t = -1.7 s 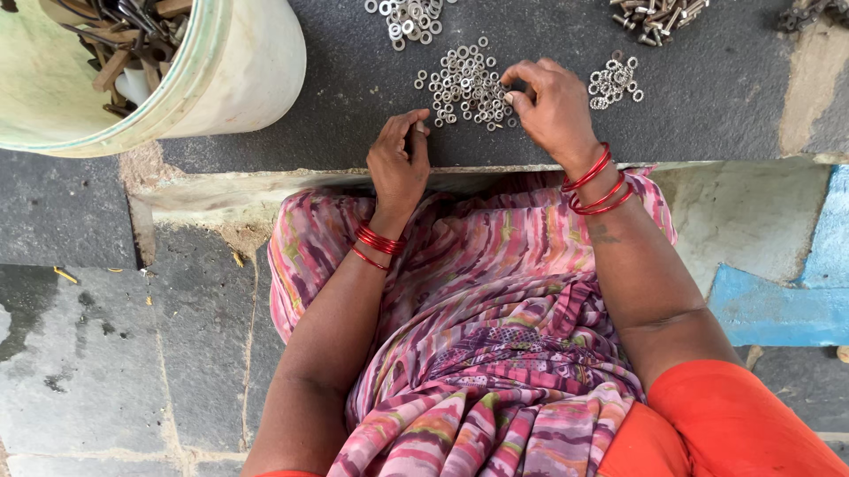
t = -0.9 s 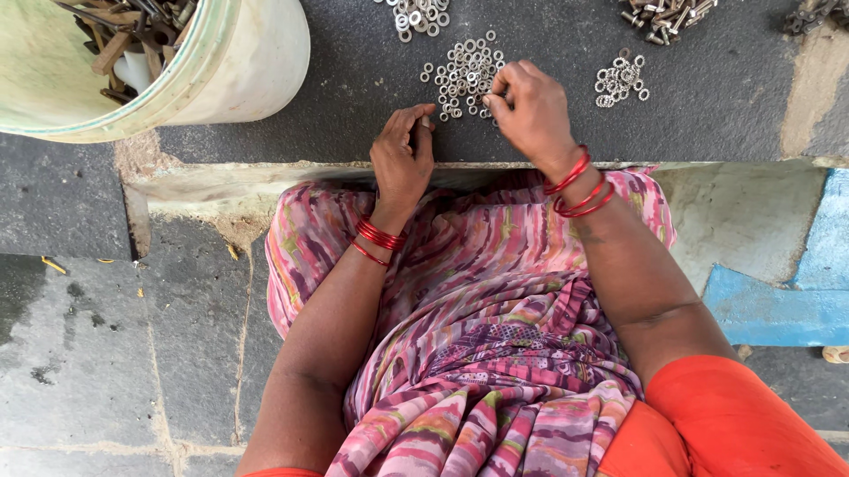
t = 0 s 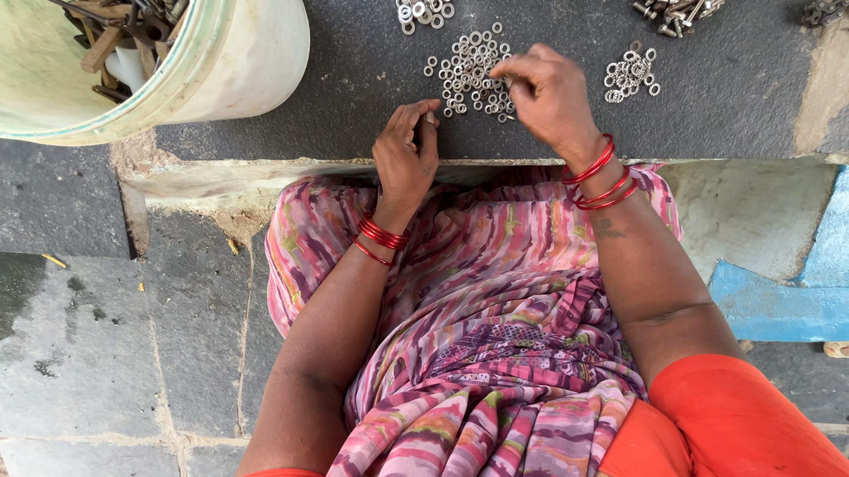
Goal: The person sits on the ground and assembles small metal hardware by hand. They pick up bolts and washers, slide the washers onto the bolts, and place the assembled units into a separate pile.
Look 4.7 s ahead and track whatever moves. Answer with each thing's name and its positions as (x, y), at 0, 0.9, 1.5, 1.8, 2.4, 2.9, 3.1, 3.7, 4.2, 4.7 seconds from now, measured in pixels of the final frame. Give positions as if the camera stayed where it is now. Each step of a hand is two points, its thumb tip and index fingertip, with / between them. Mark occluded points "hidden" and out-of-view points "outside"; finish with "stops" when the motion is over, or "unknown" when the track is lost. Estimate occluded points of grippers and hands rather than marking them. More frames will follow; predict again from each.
left hand: (428, 114)/(435, 103) (428, 113)/(437, 100) (428, 113)/(436, 102) (429, 113)/(437, 102) (430, 115)/(437, 102) (430, 119)/(437, 98) (442, 118)/(436, 80) (464, 98)/(465, 55) (438, 72)/(437, 33) (420, 66)/(415, 27)
right hand: (516, 80)/(500, 74) (493, 67)/(491, 63) (495, 71)/(486, 63) (488, 81)/(490, 70) (513, 58)/(520, 58) (552, 62)/(551, 54) (556, 64)/(558, 54) (493, 53)/(491, 43) (468, 16)/(478, 8) outside

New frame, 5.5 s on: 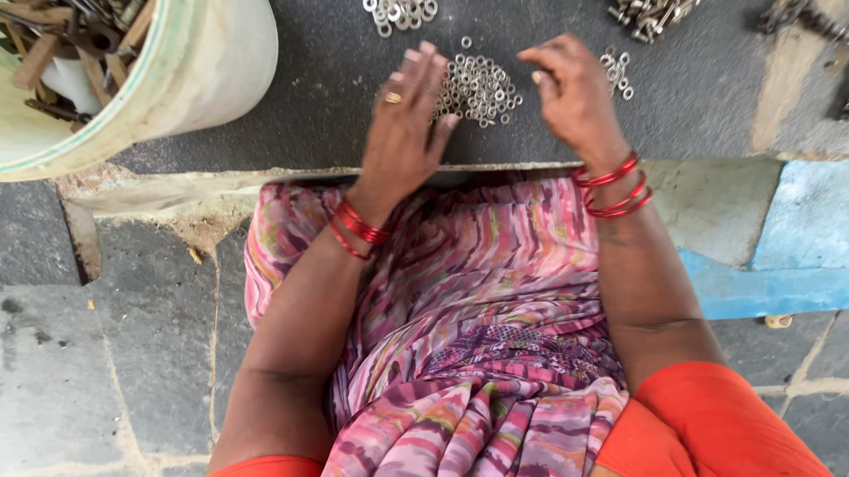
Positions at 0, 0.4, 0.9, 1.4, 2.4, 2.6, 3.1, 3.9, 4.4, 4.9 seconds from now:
pile of small silver washers: (475, 89) (486, 89) (492, 99) (482, 86) (473, 87) (470, 86) (482, 92) stops
left hand: (452, 114)/(435, 54) (484, 122)/(447, 55) (491, 121)/(477, 58) (448, 117)/(445, 85) (423, 76)/(426, 56) (425, 77)/(426, 57) (426, 78)/(427, 61) stops
right hand: (538, 77)/(525, 59) (525, 77)/(506, 57) (514, 85)/(485, 63) (506, 105)/(512, 85) (473, 110)/(475, 102) (471, 114)/(477, 103) (487, 100)/(490, 100) (657, 62)/(656, 61) (643, 79)/(641, 73) (553, 104)/(551, 101)

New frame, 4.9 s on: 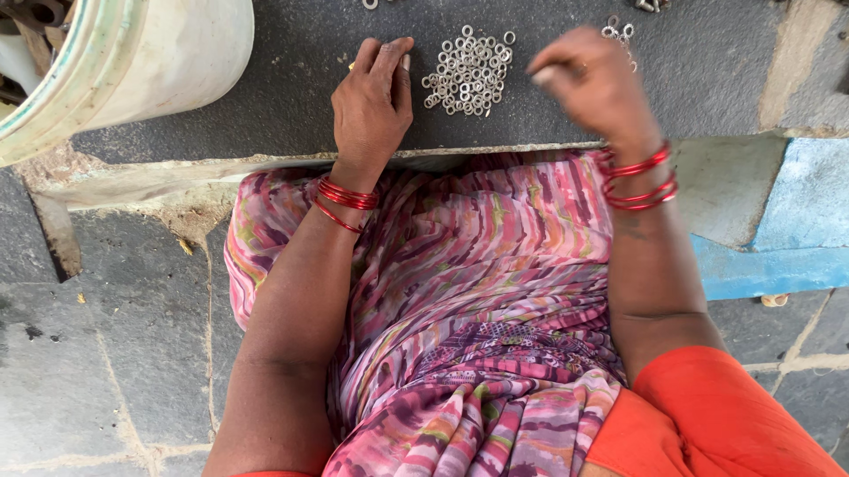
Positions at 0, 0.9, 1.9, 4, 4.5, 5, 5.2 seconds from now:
silver bolt: hidden hidden hidden hidden (452, 154) (430, 232) (422, 237)
left hand: (402, 60)/(404, 40) (400, 57)/(404, 37) (408, 71)/(415, 43) (428, 65)/(427, 64) (437, 166)/(442, 148) (427, 246)/(433, 228) (422, 250)/(426, 236)
right hand: (544, 76)/(542, 72) (499, 83)/(485, 77) (492, 76)/(500, 63) unknown

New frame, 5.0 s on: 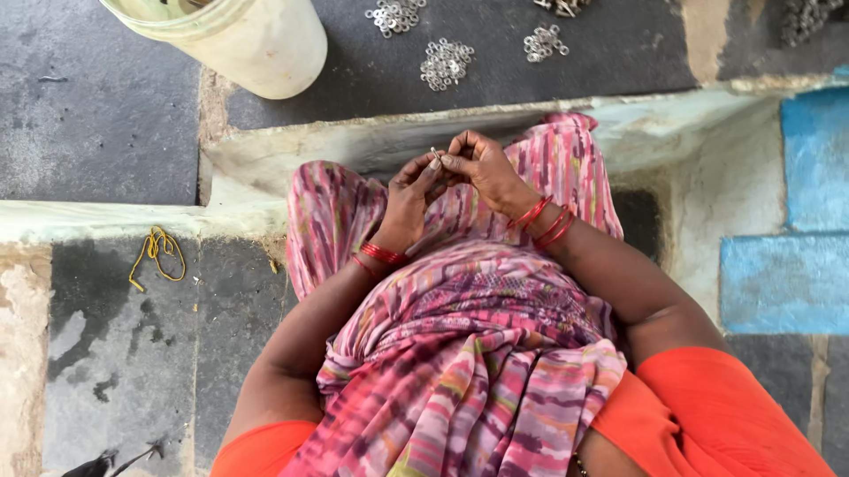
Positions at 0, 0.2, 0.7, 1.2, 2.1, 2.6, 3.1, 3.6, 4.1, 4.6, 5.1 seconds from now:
silver bolt: (435, 155) (431, 170) (401, 159) (409, 128) (427, 129) (437, 139) (426, 147) (424, 157) (416, 161) (448, 129) (461, 114)
left hand: (432, 166)/(439, 156) (431, 179)/(435, 171) (399, 164)/(400, 157) (405, 132)/(409, 126) (421, 132)/(427, 127) (430, 143)/(436, 137) (419, 151)/(424, 144) (415, 164)/(419, 158) (411, 173)/(415, 167) (443, 129)/(447, 126) (454, 116)/(459, 112)
right hand: (448, 158)/(452, 156) (457, 168)/(457, 165) (464, 175)/(465, 172) (491, 150)/(489, 147) (531, 48)/(539, 17) (508, 57)/(516, 28) (543, 68)/(538, 47) (539, 89)/(543, 67) (530, 106)/(533, 82) (535, 93)/(536, 80) (545, 91)/(549, 88)

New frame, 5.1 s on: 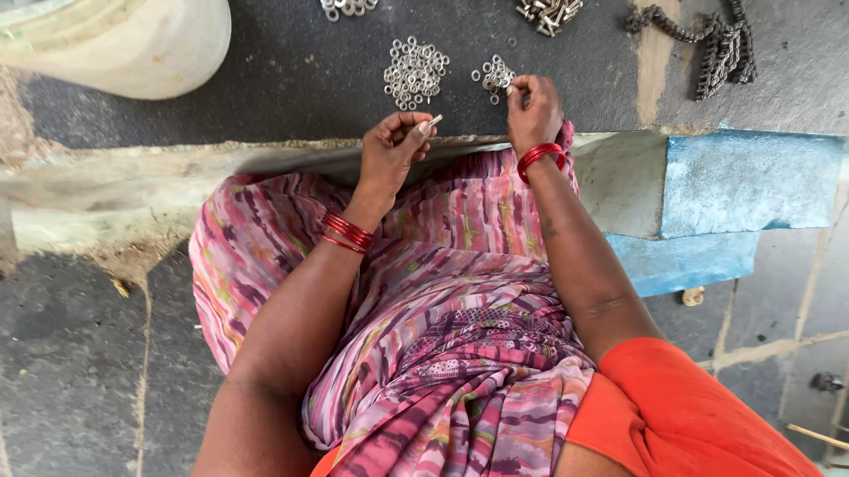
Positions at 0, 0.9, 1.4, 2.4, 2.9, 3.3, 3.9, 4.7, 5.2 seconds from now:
silver ring washer: hidden hidden (503, 87) (500, 90) (454, 131) (446, 135) (442, 133) stops
right hand: (512, 90)/(518, 87) (497, 99)/(503, 94) (507, 92)/(510, 93) (501, 91)/(509, 85) (460, 129)/(458, 121) (452, 132)/(443, 125) (447, 133)/(447, 122) (506, 94)/(517, 88) (510, 100)/(517, 90)

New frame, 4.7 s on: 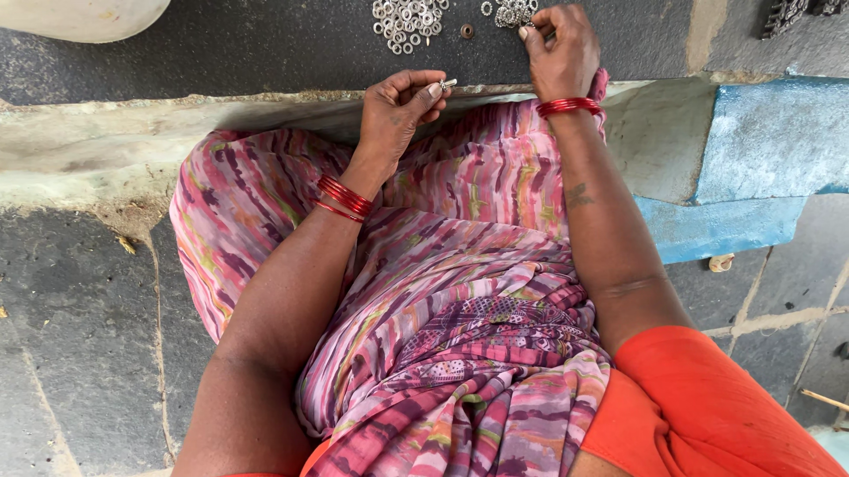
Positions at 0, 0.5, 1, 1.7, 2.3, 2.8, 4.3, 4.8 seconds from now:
silver ring washer: (524, 28) (532, 38) (527, 43) (520, 58) (519, 60) (520, 62) (444, 81) (440, 76)
right hand: (527, 34)/(540, 27) (530, 42)/(540, 29) (530, 47)/(536, 42) (520, 63)/(526, 50) (523, 59)/(529, 49) (519, 66)/(524, 55) (532, 26)/(527, 15) (518, 27)/(522, 5)

